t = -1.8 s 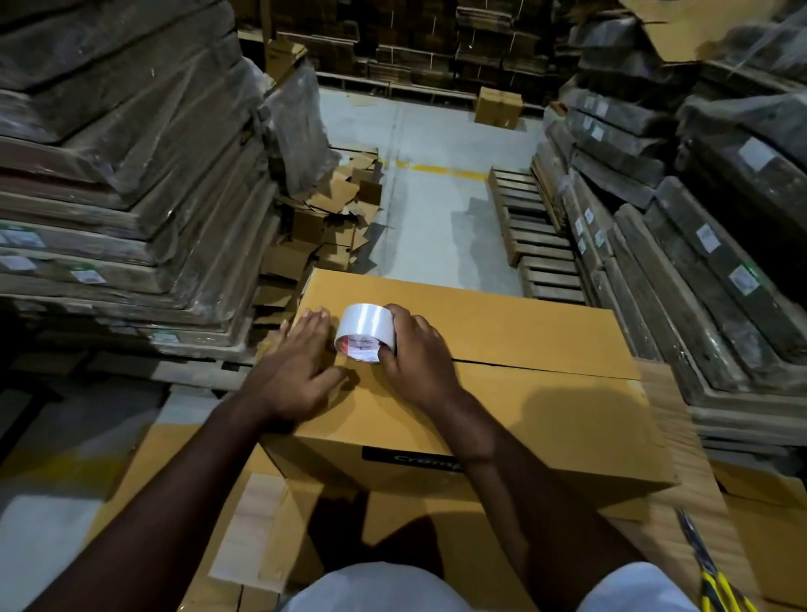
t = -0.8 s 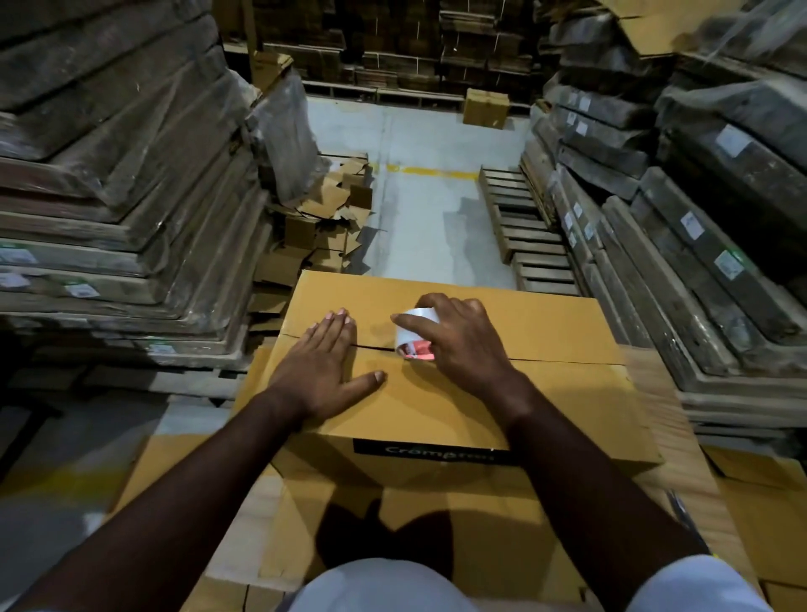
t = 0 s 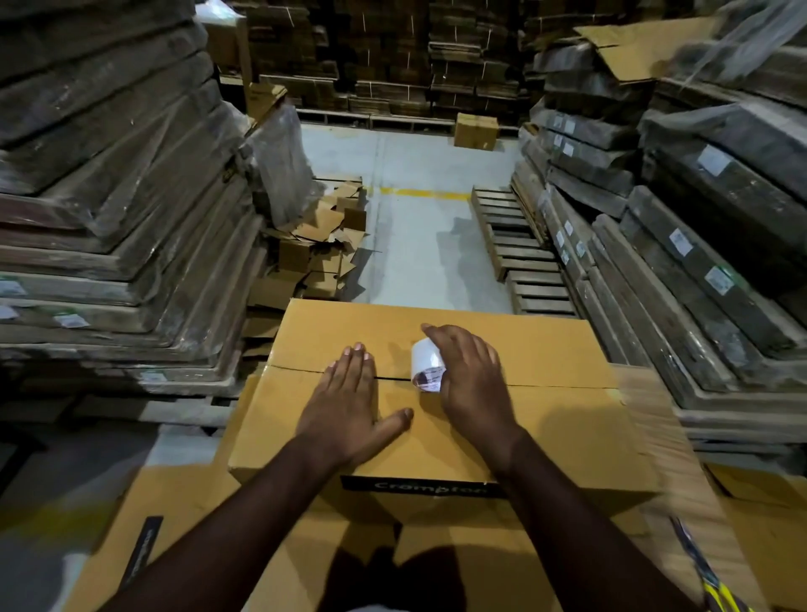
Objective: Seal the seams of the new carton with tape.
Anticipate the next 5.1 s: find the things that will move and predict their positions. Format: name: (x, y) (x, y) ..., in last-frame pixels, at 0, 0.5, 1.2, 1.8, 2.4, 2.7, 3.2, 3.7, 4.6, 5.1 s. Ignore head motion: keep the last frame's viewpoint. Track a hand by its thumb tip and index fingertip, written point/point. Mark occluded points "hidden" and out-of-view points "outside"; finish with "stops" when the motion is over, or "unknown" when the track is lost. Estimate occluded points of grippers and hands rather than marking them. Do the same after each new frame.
roll of clear tape: (430, 365) (459, 367) (492, 368) (531, 373) (560, 379) (557, 377) (603, 376) (634, 375) (640, 399) (642, 399)
left hand: (408, 407)/(369, 348) (435, 416)/(402, 352) (462, 414)/(423, 353) (491, 422)/(451, 359) (525, 424)/(482, 361) (561, 433)/(510, 365) (563, 433)/(511, 368) (598, 449)/(553, 377) (592, 444)/(540, 376) (632, 440)/(589, 375)
right hand: (442, 371)/(431, 329) (472, 377)/(448, 341) (514, 378)/(488, 336) (526, 378)/(518, 346) (573, 384)/(556, 351) (572, 394)/(566, 345) (603, 381)/(612, 335) (625, 379)/(632, 339) (636, 398)/(628, 370) (635, 395)/(661, 384)

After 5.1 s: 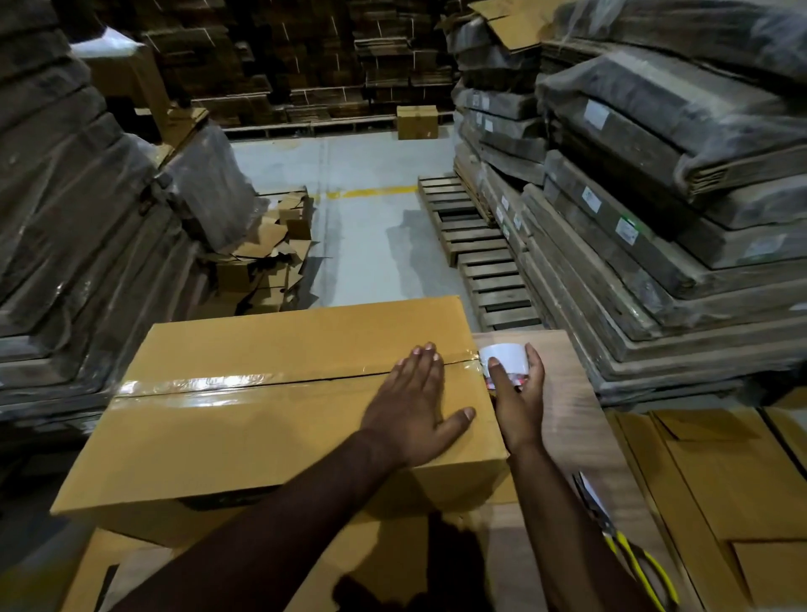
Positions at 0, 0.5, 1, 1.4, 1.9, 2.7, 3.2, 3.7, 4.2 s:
roll of clear tape: (504, 365) (500, 366) (485, 385) (482, 390) (483, 396) (487, 386) (484, 397) stops
brown Crompton carton: (300, 400) (290, 402) (270, 413) (289, 399) stops
left hand: (469, 410)/(438, 351) (438, 388)/(405, 345) (451, 419)/(431, 360) (468, 412)/(444, 352) (473, 382)/(442, 321) (454, 354)/(444, 323) (470, 381)/(443, 320) (457, 350)/(444, 322) (457, 356)/(443, 323)
right hand: (494, 363)/(524, 346) (480, 362)/(517, 343) (487, 379)/(510, 363) (469, 382)/(499, 367) (471, 391)/(496, 385) (464, 390)/(449, 367) (462, 394)/(494, 387) (462, 395)/(454, 379) (472, 402)/(450, 409)

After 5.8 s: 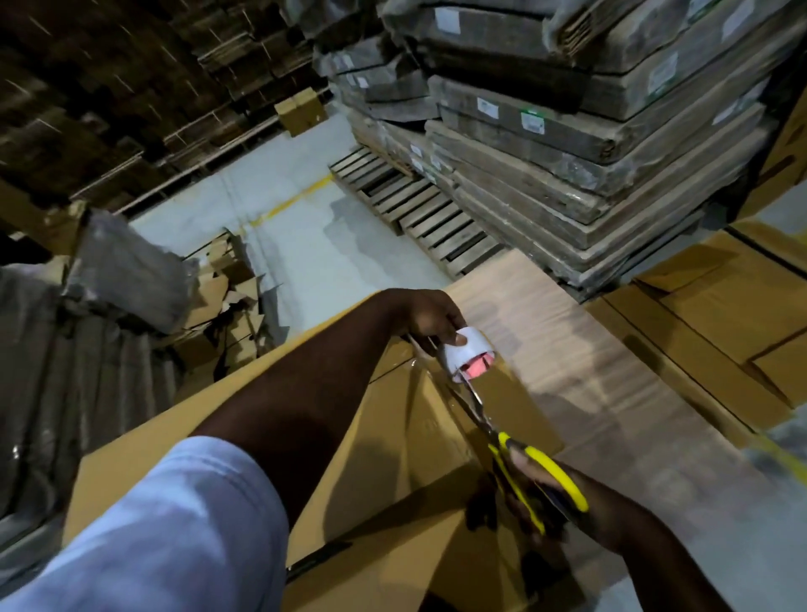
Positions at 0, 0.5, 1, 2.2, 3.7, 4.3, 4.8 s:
roll of clear tape: (468, 353) (467, 353) (466, 352) (479, 339) (502, 360) (478, 345) (421, 364)
yellow and black scissors: (499, 442) (484, 424) (465, 404) (555, 413) (556, 422) stops
left hand: (460, 342)/(458, 341) (461, 343)/(458, 338) (463, 343)/(462, 335) (478, 319)/(484, 315) (416, 348)/(375, 301) (439, 335)/(443, 340) (386, 339)/(382, 349)

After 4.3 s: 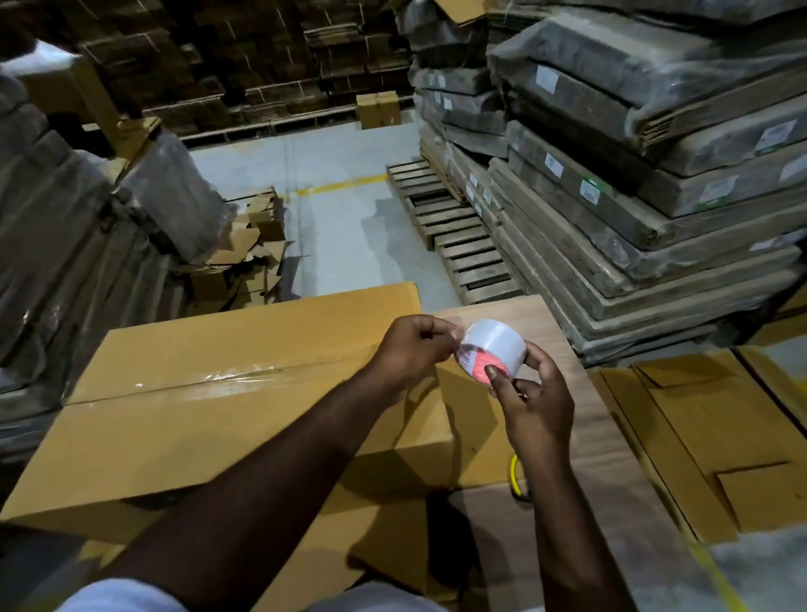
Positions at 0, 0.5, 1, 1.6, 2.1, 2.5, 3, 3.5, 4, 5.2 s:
roll of clear tape: (490, 352) (440, 349) (406, 374) (414, 391) (422, 375) (423, 369) (419, 374) (433, 390) (436, 492) (435, 501)
left hand: (462, 332)/(463, 339) (418, 319)/(411, 326) (379, 247)/(371, 257) (409, 261)/(397, 267) (408, 266)/(396, 272) (410, 277)/(397, 282) (404, 266)/(398, 280) (408, 280)/(398, 305) (409, 279)/(400, 297) (449, 382)/(450, 335)
right hand: (489, 370)/(515, 344) (422, 382)/(454, 362) (397, 365)/(394, 376) (408, 378)/(407, 382) (421, 360)/(410, 363) (422, 353)/(411, 360) (411, 354)/(409, 377) (422, 388)/(421, 398) (439, 469)/(432, 484) (438, 478)/(435, 502)

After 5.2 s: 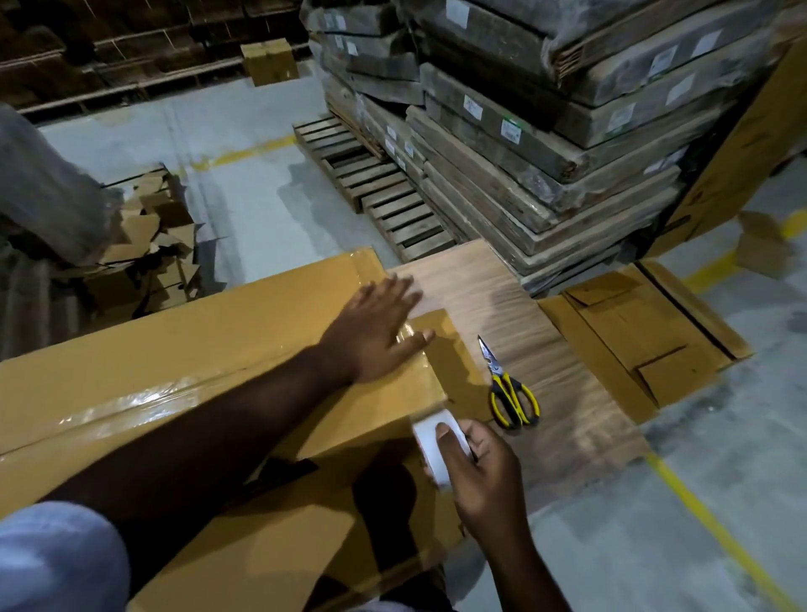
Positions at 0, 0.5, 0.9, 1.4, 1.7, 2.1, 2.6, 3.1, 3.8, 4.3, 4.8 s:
roll of clear tape: (441, 447) (437, 448) (441, 451) (436, 459) (433, 467) (430, 471) (440, 462) (445, 459) (445, 462) (443, 468) (441, 473)
yellow and black scissors: (502, 381) (502, 381) (502, 381) (502, 381) (502, 381) (502, 381) (502, 381) (505, 382) (525, 412) (529, 417) (480, 414)
brown Crompton carton: (202, 397) (202, 397) (202, 397) (202, 397) (200, 403) (200, 415) (209, 408) stops
left hand: (429, 333)/(419, 287) (373, 235)/(357, 254) (403, 278)/(393, 256) (432, 422)/(439, 355) (426, 416)/(431, 346) (414, 420)/(401, 354) (425, 412)/(405, 368) (435, 437)/(408, 440) (427, 424)/(426, 428) (420, 434)/(423, 436) (417, 441)/(424, 445)
right hand: (441, 425)/(441, 448) (435, 424)/(433, 433) (447, 440)/(438, 443) (438, 430)/(437, 454) (440, 413)/(452, 376) (425, 406)/(423, 363) (475, 395)/(480, 362) (498, 396)/(519, 399) (556, 464)/(541, 426) (568, 434)/(543, 412) (497, 431)/(497, 412)

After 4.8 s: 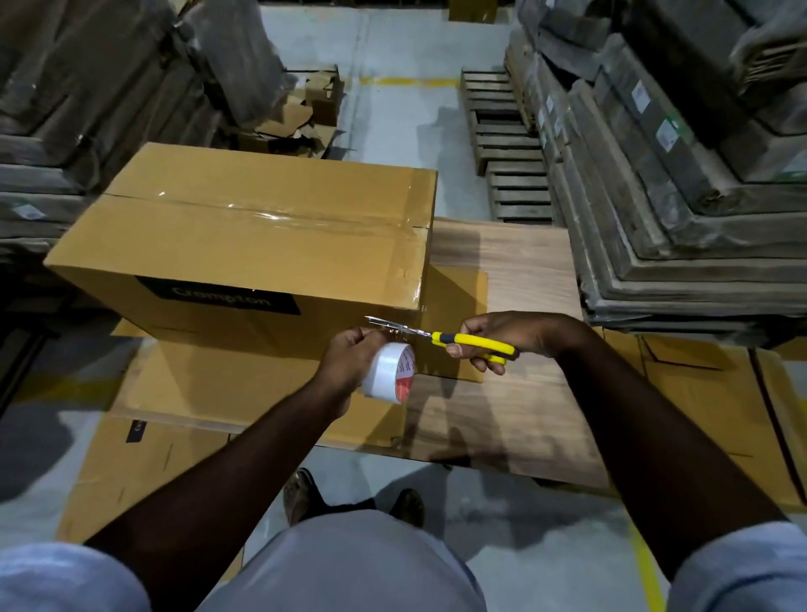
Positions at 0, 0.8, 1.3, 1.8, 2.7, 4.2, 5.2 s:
roll of clear tape: (390, 372) (385, 375) (383, 379) (380, 380) (384, 398) (342, 383) (278, 269)
yellow and black scissors: (440, 338) (451, 345) (467, 355) (437, 343) (526, 375) (503, 366) (503, 366)
brown Crompton carton: (258, 244) (258, 244) (258, 244) (258, 244) (258, 244) (271, 238) (248, 225)
left hand: (383, 337)/(388, 346) (380, 335)/(384, 343) (381, 340)/(384, 348) (377, 339)/(382, 352) (388, 360)/(389, 367) (338, 345)/(340, 352) (256, 245)/(250, 246)
right hand: (440, 351)/(460, 350) (458, 364)/(477, 354) (470, 374)/(491, 367) (439, 360)/(463, 354) (517, 385)/(531, 398) (413, 310)/(402, 253) (270, 277)/(285, 280)

